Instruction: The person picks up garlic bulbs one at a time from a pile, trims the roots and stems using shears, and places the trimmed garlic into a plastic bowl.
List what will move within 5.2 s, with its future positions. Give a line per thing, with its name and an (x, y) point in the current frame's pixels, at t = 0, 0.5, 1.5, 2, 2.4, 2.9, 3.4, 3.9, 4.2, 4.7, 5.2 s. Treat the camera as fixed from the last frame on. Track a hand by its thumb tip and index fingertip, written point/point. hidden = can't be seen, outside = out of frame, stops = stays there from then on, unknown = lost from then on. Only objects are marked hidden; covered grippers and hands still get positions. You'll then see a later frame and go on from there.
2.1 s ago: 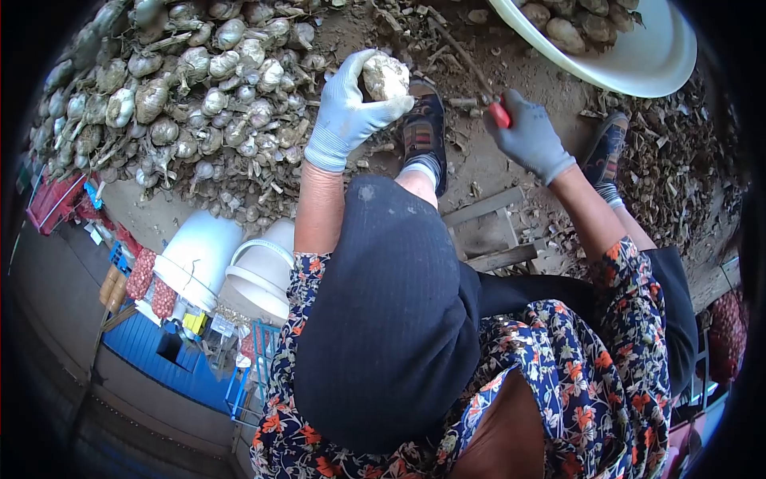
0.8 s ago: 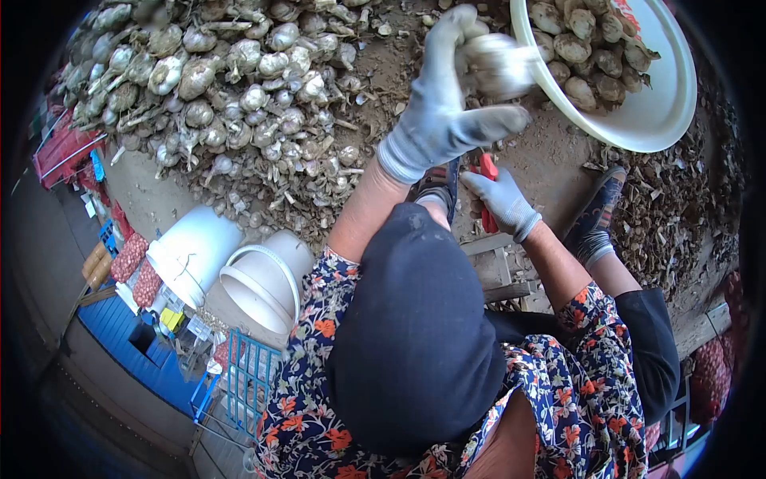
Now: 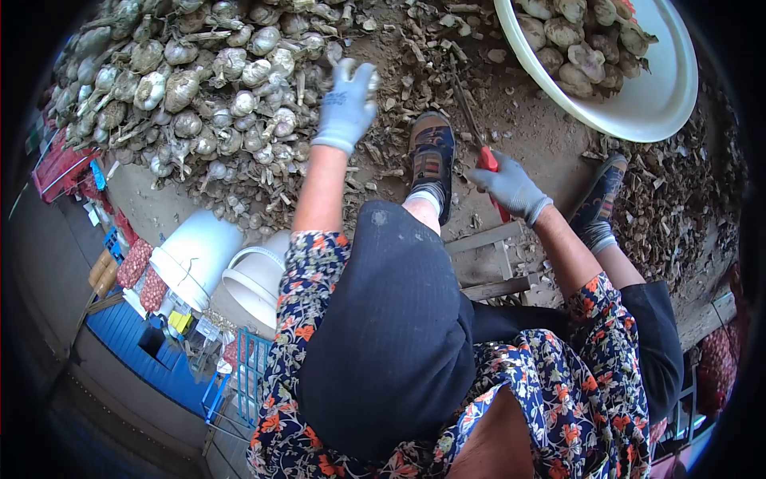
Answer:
red-handled shears: (481, 144) (472, 131) (477, 142) (472, 154) (453, 144) (487, 148) (477, 122) (450, 90) (444, 98) (476, 124) (486, 116)
garlic bulb: (363, 79) (398, 86) (408, 103) (380, 94) (386, 99) (596, 39) (624, 60) stops
garlic bulb: hidden hidden hidden hidden hidden hidden (283, 6) (364, 53) (371, 60) (343, 49) (398, 46)
left hand: (362, 93)/(362, 69) (413, 113)/(389, 66) (419, 135)/(410, 91) (359, 112)/(380, 75) (370, 97)/(382, 76) (445, 12)/outside (301, 1)/outside (383, 76)/(357, 44) (390, 81)/(344, 44) (356, 57)/(344, 27) (423, 60)/(391, 4)
right hand: (470, 173)/(481, 171) (480, 159)/(505, 135) (483, 167)/(504, 145) (457, 186)/(476, 175) (437, 181)/(442, 185) (470, 181)/(475, 191) (470, 147)/(488, 137) (456, 129)/(489, 98) (453, 131)/(477, 103) (462, 157)/(481, 149) (460, 141)/(463, 156)

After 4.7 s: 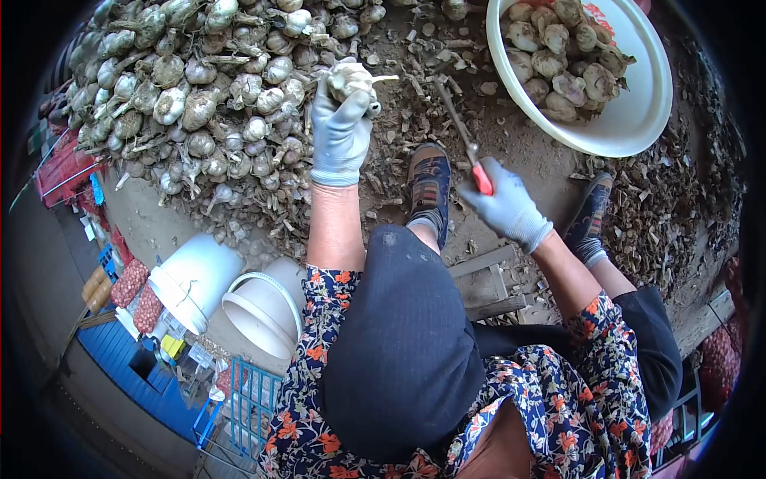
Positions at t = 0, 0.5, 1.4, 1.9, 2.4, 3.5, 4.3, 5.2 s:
red-handled shears: (472, 153) (480, 145) (463, 162) (445, 140) (464, 142) (469, 160) (469, 161) (465, 174)
garlic bulb: (351, 83) (400, 81) (578, 59) (578, 59) (578, 59) (578, 59) hidden hidden
garlic bulb: hidden hidden (172, 13) (362, 102) (386, 130) (411, 123) (409, 133) hidden
garlic bulb: hidden hidden hidden hidden hidden (433, 69) (433, 69) (399, 129)
left hand: (369, 92)/(357, 63) (428, 96)/(400, 44) (201, 22)/outside (383, 127)/(356, 78) (406, 125)/(401, 121) (426, 145)/(398, 101) (432, 158)/(407, 112) (394, 144)/(409, 111)
right hand: (460, 184)/(476, 176) (458, 169)/(461, 183) (453, 192)/(465, 191) (448, 168)/(464, 152) (449, 169)/(463, 172) (472, 186)/(495, 168) (475, 186)/(493, 169) (453, 203)/(462, 212)

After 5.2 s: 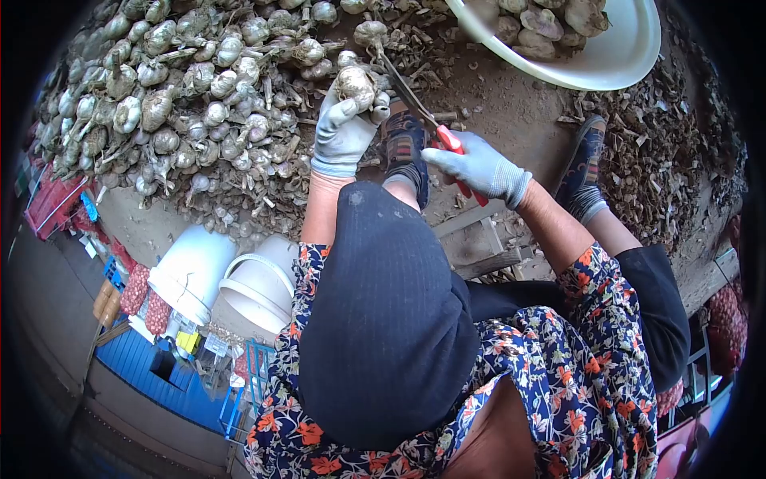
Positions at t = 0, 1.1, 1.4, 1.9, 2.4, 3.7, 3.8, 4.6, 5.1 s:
red-handled shears: (433, 123) (459, 96) (452, 112) (454, 120) (460, 122) (458, 105) (459, 102) (446, 95) (454, 103)
garlic bulb: (356, 86) (378, 71) (374, 84) (374, 84) (362, 73) outside outside hidden hidden
garlic bulb: hidden hidden hidden hidden hidden (370, 13) (377, 26) (368, 44) (384, 62)
left hand: (347, 102)/(362, 66) (392, 94)/(373, 48) (387, 110)/(374, 65) (391, 108)/(372, 64) (380, 93)/(367, 57) (384, 17)/(368, 8) (389, 34)/(377, 11) (381, 65)/(359, 32) (391, 78)/(375, 42)
right hand: (421, 155)/(436, 164) (472, 125)/(491, 98) (472, 138)/(485, 113) (466, 144)/(479, 127) (443, 153)/(456, 149) (444, 132)/(456, 141) (452, 125)/(469, 122) (452, 128)/(474, 112) (460, 131)/(480, 111)

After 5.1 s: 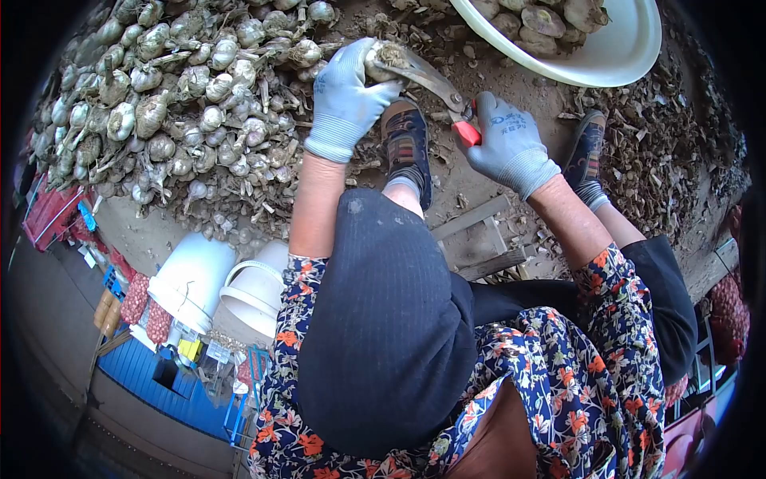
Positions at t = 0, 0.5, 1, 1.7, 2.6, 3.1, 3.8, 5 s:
red-handled shears: (456, 102) (443, 121) (447, 103) (471, 115) (459, 112) (463, 106) (449, 86) (444, 109)
garlic bulb: (383, 61) (382, 73) (375, 74) (352, 66) (417, 26) outside stops
garlic bulb: outside outside outside outside outside outside (369, 51) (370, 53)
left hand: (392, 77)/(375, 41) (395, 84)/(374, 57) (387, 90)/(366, 56) (356, 79)/(353, 47) (452, 38)/outside outside (393, 79)/(365, 29) (387, 61)/(372, 34)
right hand: (463, 130)/(482, 109) (453, 141)/(468, 134) (458, 130)/(478, 112) (460, 140)/(474, 139) (441, 138)/(451, 156) (453, 134)/(470, 125) (459, 116)/(481, 90) (429, 136)/(436, 152)

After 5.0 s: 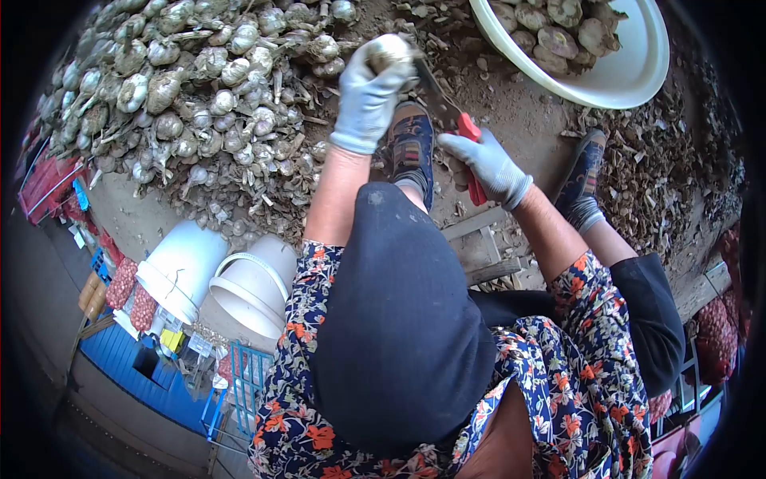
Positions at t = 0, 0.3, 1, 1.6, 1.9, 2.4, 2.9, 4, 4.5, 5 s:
red-handled shears: (456, 116) (478, 126) (446, 128) (437, 107) (453, 126) (448, 128) (454, 124) (471, 132) (421, 121) (449, 139)
garlic bulb: (389, 55) outside hidden hidden hidden hidden hidden hidden hidden hidden
garlic bulb: hidden hidden (336, 27) (376, 57) (367, 75) (358, 77) (372, 80) hidden hidden hidden
garlic bulb: hidden hidden hidden hidden (337, 64) (337, 64) (337, 64) (338, 64) (354, 82) (346, 97)
left hand: (409, 64)/(397, 36) (374, 25)/(341, 23) (345, 42)/(332, 26) (388, 67)/(367, 37) (360, 72)/(374, 72) (358, 96)/(359, 62) (377, 103)/(368, 62) (344, 68)/(319, 55) (367, 93)/(347, 66) (361, 103)/(337, 92)
right hand: (440, 141)/(445, 157) (461, 155)/(468, 156) (435, 157)/(449, 161) (426, 132)/(443, 133) (441, 148)/(457, 158) (457, 156)/(473, 136) (461, 154)/(479, 136) (473, 150)/(487, 147) (420, 147)/(438, 144) (447, 164)/(464, 165)

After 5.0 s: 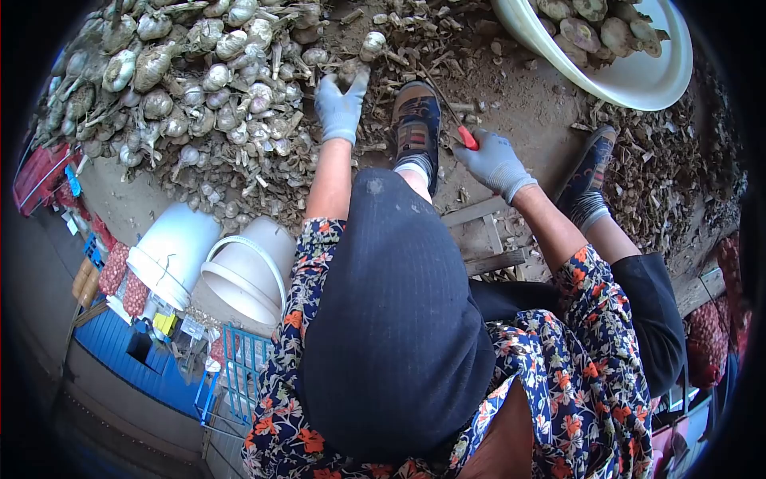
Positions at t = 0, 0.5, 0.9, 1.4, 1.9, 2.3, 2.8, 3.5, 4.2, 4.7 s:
red-handled shears: (458, 123) (464, 108) (471, 114) (474, 128) (467, 123) (484, 121) (444, 124) (464, 112) (466, 108) (476, 114)
garlic bulb: (349, 74) (375, 74) (386, 77) (388, 88) (404, 91) hidden hidden hidden hidden hidden
garlic bulb: (373, 46) (373, 46) (373, 46) (373, 46) (373, 46) (373, 46) (381, 59) (364, 55) (387, 65) outside
left hand: (365, 81)/(340, 68) (393, 86)/(376, 61) (413, 102)/(390, 57) (411, 109)/(410, 84) (423, 112)/(417, 78) (395, 2)/(376, 3) (394, 57)/(386, 62) (384, 60)/(345, 47) (412, 89)/(384, 44) (475, 26)/outside
right hand: (456, 149)/(472, 150) (468, 132)/(492, 113) (479, 144)/(498, 120) (476, 151)/(490, 141) (474, 148)/(491, 135) (484, 142)/(494, 144) (432, 145)/(454, 147) (458, 137)/(474, 140) (474, 135)/(494, 117) (475, 136)/(489, 131)

